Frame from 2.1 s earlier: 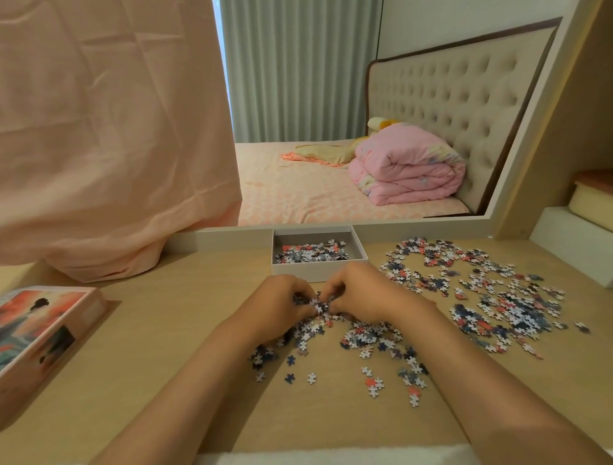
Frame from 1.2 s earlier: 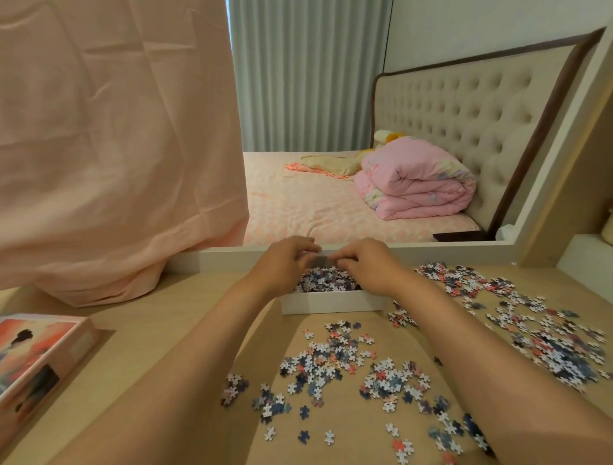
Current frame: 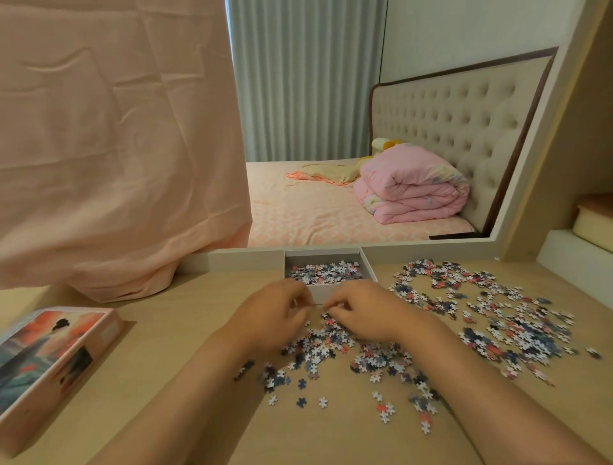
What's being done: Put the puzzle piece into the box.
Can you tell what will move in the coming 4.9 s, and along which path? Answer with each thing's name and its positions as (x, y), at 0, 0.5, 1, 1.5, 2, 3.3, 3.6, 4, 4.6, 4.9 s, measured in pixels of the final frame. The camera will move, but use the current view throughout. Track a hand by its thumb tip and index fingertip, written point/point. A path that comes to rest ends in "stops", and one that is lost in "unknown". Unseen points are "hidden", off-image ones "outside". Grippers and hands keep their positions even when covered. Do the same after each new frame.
handful of puzzle pieces: (326, 340) (338, 352) (323, 345) (318, 342) (308, 328) (316, 272) hidden hidden hidden hidden
handful of puzzle pieces: hidden hidden hidden hidden hidden (306, 354) (306, 354) (305, 357) (281, 367) (313, 368)
left hand: (310, 306)/(314, 301) (335, 373)/(325, 303) (329, 377)/(320, 314) (319, 358)/(316, 324) (316, 335)/(314, 321) (308, 288)/(312, 279) (295, 281)/(301, 270) (287, 340)/(290, 331) (267, 376)/(269, 369) (296, 377)/(275, 347)
right hand: (330, 305)/(319, 309) (349, 328)/(333, 315) (338, 352)/(340, 337) (316, 365)/(315, 327) (318, 339)/(315, 331) (326, 285)/(312, 291) (340, 301)/(318, 303) (346, 336)/(314, 339) (290, 374)/(283, 349) (341, 373)/(329, 330)

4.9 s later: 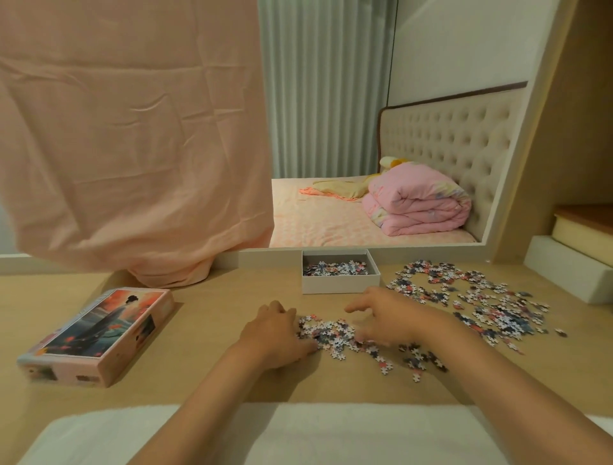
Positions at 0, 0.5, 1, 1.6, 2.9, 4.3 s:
handful of puzzle pieces: (329, 335) (372, 343) (358, 334) (341, 325) (338, 258) hidden
left hand: (317, 338)/(299, 320) (359, 342)/(347, 326) (351, 340)/(328, 299) (342, 342)/(338, 305) (333, 256)/(335, 256) (342, 352)/(339, 303)
right hand: (352, 335)/(342, 306) (403, 360)/(407, 337) (377, 353)/(380, 318) (346, 344)/(342, 307) (342, 257)/(342, 249) (350, 355)/(347, 303)

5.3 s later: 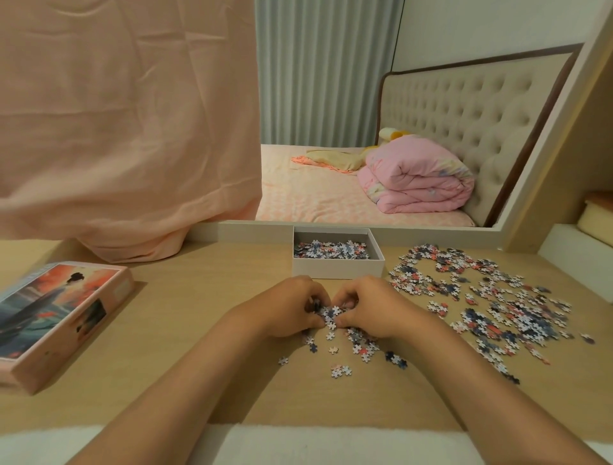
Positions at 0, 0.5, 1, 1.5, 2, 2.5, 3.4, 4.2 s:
handful of puzzle pieces: (329, 314) (326, 294) (329, 236) (327, 246) hidden hidden hidden hidden
handful of puzzle pieces: hidden hidden (335, 329) (335, 329) (335, 329) (335, 328) (322, 326) (334, 324)
left hand: (327, 321)/(330, 303) (321, 297)/(324, 292) (330, 234)/(331, 232) (323, 263)/(327, 253) (331, 298)/(331, 278) (322, 351)/(325, 307) (314, 328)/(316, 309) (345, 361)/(327, 310)
right hand: (330, 322)/(331, 305) (332, 305)/(331, 297) (330, 235)/(329, 235) (341, 253)/(325, 254) (349, 281)/(336, 280) (385, 337)/(373, 325) (332, 362)/(335, 353) (344, 355)/(338, 292)

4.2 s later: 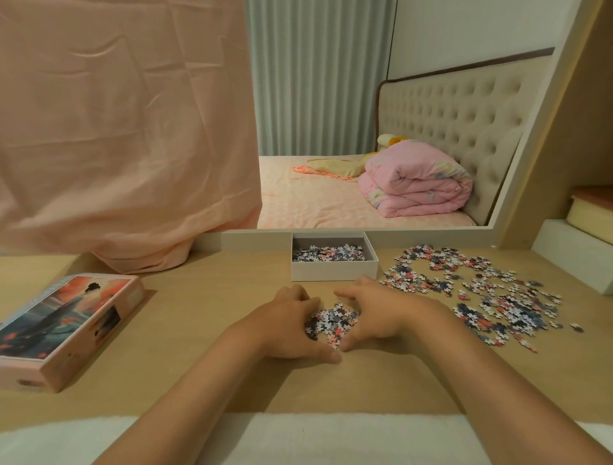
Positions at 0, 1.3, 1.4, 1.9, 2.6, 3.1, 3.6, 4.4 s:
handful of puzzle pieces: (331, 322) (329, 249) (331, 232) (329, 256) hidden hidden hidden hidden
left hand: (340, 354)/(324, 309) (324, 255)/(323, 251) (325, 238)/(323, 235) (322, 253)/(325, 254) (326, 334)/(323, 298) (345, 341)/(336, 300) (344, 333)/(346, 306) (322, 331)/(322, 298)
right hand: (339, 349)/(334, 292) (330, 261)/(334, 253) (331, 243)/(337, 236) (336, 248)/(318, 249) (369, 339)/(363, 322) (352, 312)/(338, 303) (352, 334)/(349, 323) (350, 307)/(342, 296)

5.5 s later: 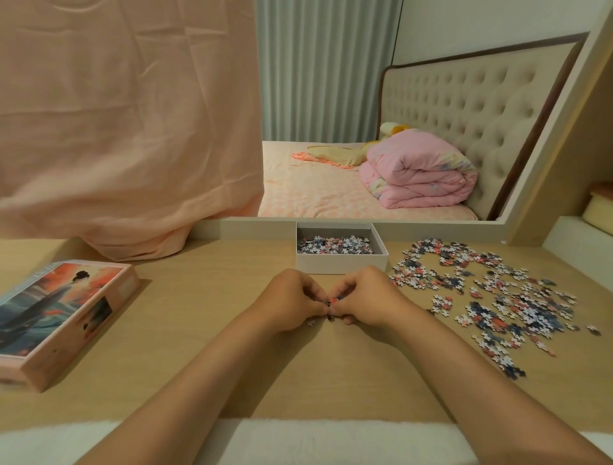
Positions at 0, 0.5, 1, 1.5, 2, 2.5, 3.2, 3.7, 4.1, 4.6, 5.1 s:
handful of puzzle pieces: (329, 302) (336, 223) (344, 242) hidden hidden hidden hidden hidden hidden hidden hidden
small bunch of puzzle pieces: hidden (325, 308) (325, 308) (327, 305) (324, 309) (322, 306) (329, 304) (326, 296) (321, 293) (317, 288) (326, 294)
left hand: (325, 310)/(325, 306) (337, 229)/(336, 223) (326, 245)/(336, 244) (340, 322)/(337, 291) (315, 330)/(320, 293) (321, 316)/(322, 299) (334, 302)/(332, 294) (333, 302)/(337, 295) (330, 305)/(329, 299) (331, 297)/(330, 291) (336, 304)/(338, 299)
right hand: (333, 312)/(331, 305) (336, 228)/(337, 225) (355, 236)/(343, 227) (347, 262)/(337, 258) (335, 304)/(328, 294) (320, 315)/(321, 300) (349, 296)/(343, 302) (345, 237)/(336, 233) (343, 302)/(341, 295) (338, 299)/(331, 294) (345, 237)/(341, 238)

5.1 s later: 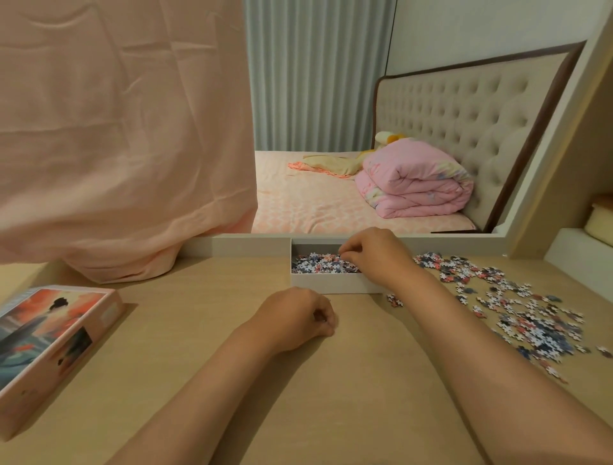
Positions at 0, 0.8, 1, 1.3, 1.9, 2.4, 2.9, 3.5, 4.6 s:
open white cardboard box: (334, 268) (334, 268) (334, 268) (334, 268) (307, 267) stops
small bunch of puzzle pieces: (322, 317) (326, 259) hidden hidden hidden hidden hidden hidden hidden
large pile of puzzle pieces: (510, 306) (510, 306) (510, 306) (510, 306) (510, 306) (493, 328) (469, 332) (445, 333) (462, 353)
left hand: (332, 328)/(335, 322) (326, 255)/(327, 257) (326, 270)/(330, 261) (328, 281)/(330, 257) (307, 277)/(299, 251) (494, 394)/(455, 311) (470, 370)/(437, 302) (455, 289)/(428, 275) (490, 391)/(456, 308)
right hand: (341, 255)/(337, 256) (331, 303)/(332, 303) (335, 262)/(338, 265) (355, 255)/(350, 251) (321, 277)/(321, 251) (466, 329)/(460, 301) (442, 327)/(427, 305) (443, 296)/(427, 287) (459, 323)/(455, 299)

